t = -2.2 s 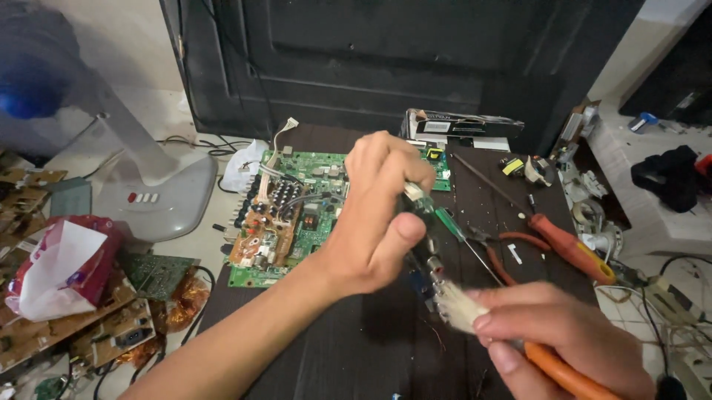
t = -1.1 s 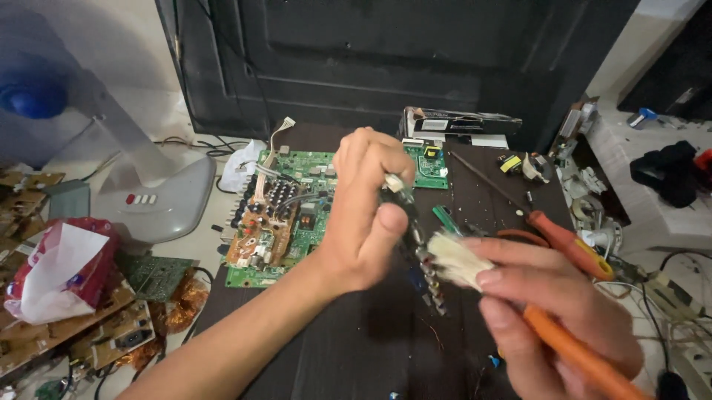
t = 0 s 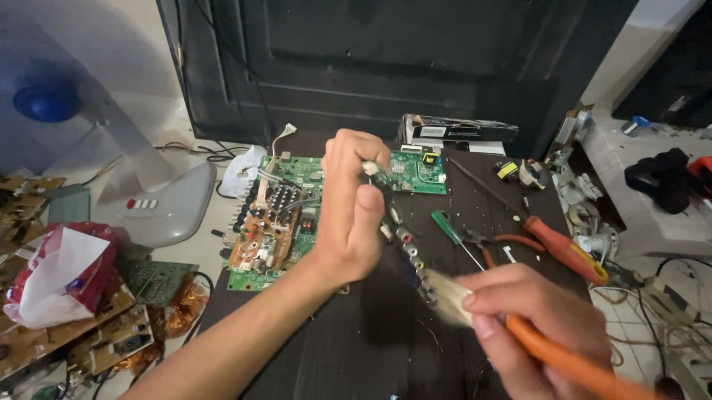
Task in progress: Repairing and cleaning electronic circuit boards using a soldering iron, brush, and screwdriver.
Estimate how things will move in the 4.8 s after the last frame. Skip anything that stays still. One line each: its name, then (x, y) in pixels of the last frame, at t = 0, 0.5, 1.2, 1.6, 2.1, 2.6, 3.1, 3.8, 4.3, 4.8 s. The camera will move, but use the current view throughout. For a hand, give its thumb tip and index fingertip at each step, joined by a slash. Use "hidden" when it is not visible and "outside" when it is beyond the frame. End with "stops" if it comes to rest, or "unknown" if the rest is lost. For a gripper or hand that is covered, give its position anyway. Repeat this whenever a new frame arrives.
green circuit board with colored RCA jacks: (398, 231) (412, 221) (411, 212) (420, 190) (425, 206) (421, 212) (431, 208) (433, 210) (439, 213) (443, 215)
orange-handled paintbrush: (517, 328) (498, 331) (518, 312) (533, 279) (558, 255) (516, 267) (487, 280) (462, 289) (466, 290) (456, 308)
left hand: (375, 187)/(391, 167) (392, 179)/(392, 158) (429, 189)/(405, 143) (416, 169)/(398, 100) (389, 174)/(392, 145) (395, 179)/(403, 151) (405, 184)/(414, 162) (407, 188)/(417, 166) (410, 192)/(419, 169) (412, 192)/(417, 180)
right hand: (473, 319)/(474, 310) (467, 322)/(470, 313) (482, 285)/(492, 282) (488, 246)/(495, 236) (512, 220)/(514, 202) (469, 251)/(463, 242) (448, 250)/(453, 231) (434, 251)/(442, 234) (420, 290)/(398, 267) (425, 271)/(419, 249)

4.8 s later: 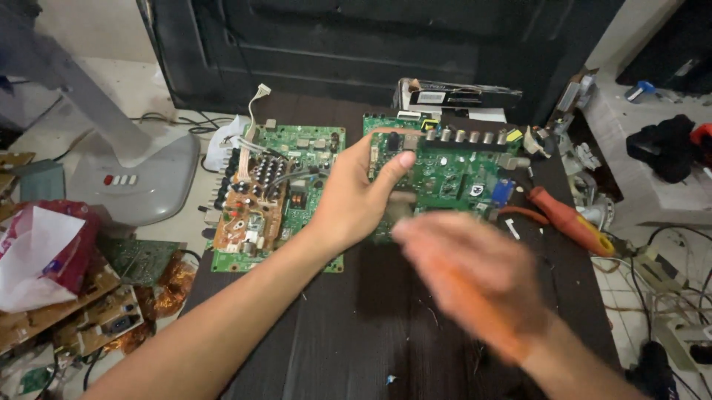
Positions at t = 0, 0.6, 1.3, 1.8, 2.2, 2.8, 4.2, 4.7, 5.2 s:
orange-handled paintbrush: (456, 283) (473, 277) (516, 248) (461, 275) (469, 281) (467, 292) (500, 263) (552, 222) (537, 248)
left hand: (408, 158)/(414, 145) (410, 160)/(416, 143) (420, 170)/(429, 137) (388, 139)/(437, 133) (393, 143)/(436, 145) (389, 136)/(437, 132) (421, 172)/(427, 136) (426, 192)/(430, 137) (430, 197)/(440, 139)
right hand: (422, 244)/(416, 220) (424, 252)/(414, 230) (469, 229)/(462, 210) (429, 249)/(413, 231) (436, 270)/(420, 262) (430, 298)/(429, 300) (470, 264)/(464, 266) (504, 210)/(511, 197) (505, 210)/(513, 197)

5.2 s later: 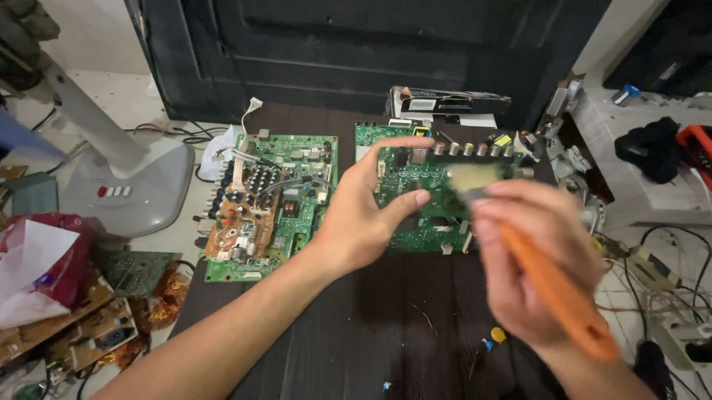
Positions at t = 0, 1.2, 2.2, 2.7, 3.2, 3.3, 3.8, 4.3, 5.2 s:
green circuit board with colored RCA jacks: (441, 200) (453, 208) (450, 228) (448, 262) (435, 270) (410, 251) (452, 268) (449, 245) (362, 110)
orange-handled paintbrush: (525, 251) (556, 256) (616, 295) (602, 310) (558, 312) (507, 330) (588, 324) (600, 292) (433, 297)
left hand: (420, 203)/(428, 146) (435, 215)/(450, 157) (409, 231)/(447, 189) (415, 259)/(414, 244) (416, 266)/(407, 254) (423, 276)/(416, 252) (418, 264)/(408, 254) (409, 230)/(400, 222) (310, 118)/(316, 106)
right hand: (493, 214)/(500, 202) (502, 228)/(513, 217) (633, 297)/(607, 247) (604, 311)/(603, 277) (531, 345)/(542, 309) (508, 351)/(501, 314) (561, 334)/(544, 304) (605, 265)/(591, 255) (446, 223)/(456, 209)

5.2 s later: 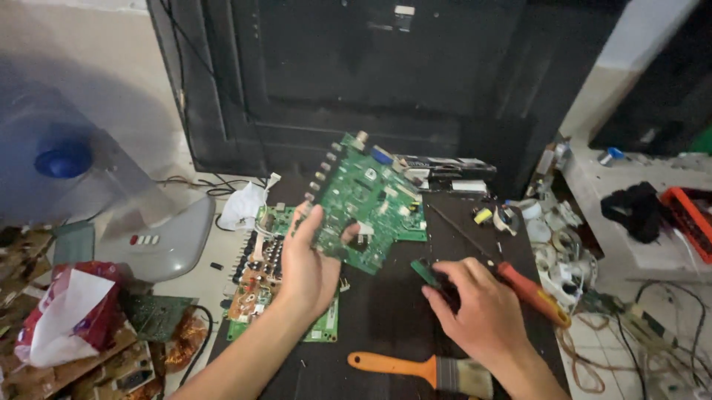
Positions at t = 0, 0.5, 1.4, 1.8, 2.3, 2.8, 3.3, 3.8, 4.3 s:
green circuit board with colored RCA jacks: (358, 202) (379, 228) (390, 232) (394, 239) (398, 246) (398, 255) (391, 251) (396, 255) (409, 253)
green-handled screwdriver: (432, 280) (493, 244) (429, 273) (452, 267) (447, 260) (428, 225) (434, 252) (445, 275) (441, 302)
left hand: (317, 210)/(322, 199) (342, 213)/(356, 217) (377, 265)/(385, 208) (381, 269)/(394, 215) (393, 264)/(400, 238) (392, 268)/(398, 244) (385, 262)/(402, 232) (377, 273)/(412, 235) (382, 276)/(417, 239)
right hand: (430, 292)/(438, 279) (459, 251)/(480, 223) (406, 269)/(427, 258) (432, 269)/(456, 279) (443, 281)/(462, 244) (413, 242)/(423, 225) (417, 253)/(429, 245) (423, 265)/(441, 257) (409, 284)/(420, 283)

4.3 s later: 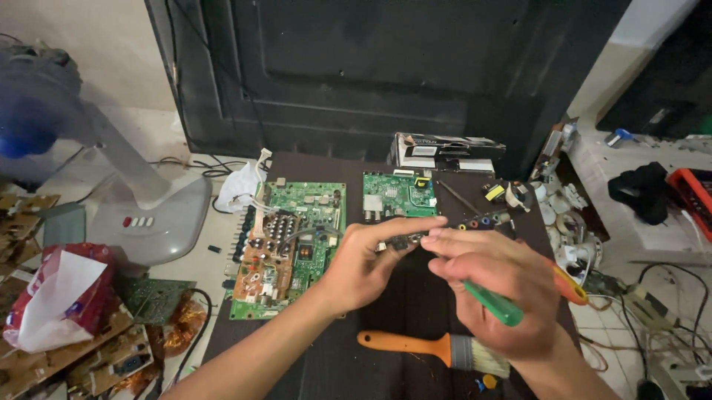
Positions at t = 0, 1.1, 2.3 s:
green-handled screwdriver: (469, 284) (516, 265) (498, 293)
left hand: (399, 260)/(438, 221) (409, 258)/(443, 226) (402, 268)/(444, 235)
right hand: (433, 266)/(447, 264) (490, 244)/(519, 246) (454, 278)/(460, 285)

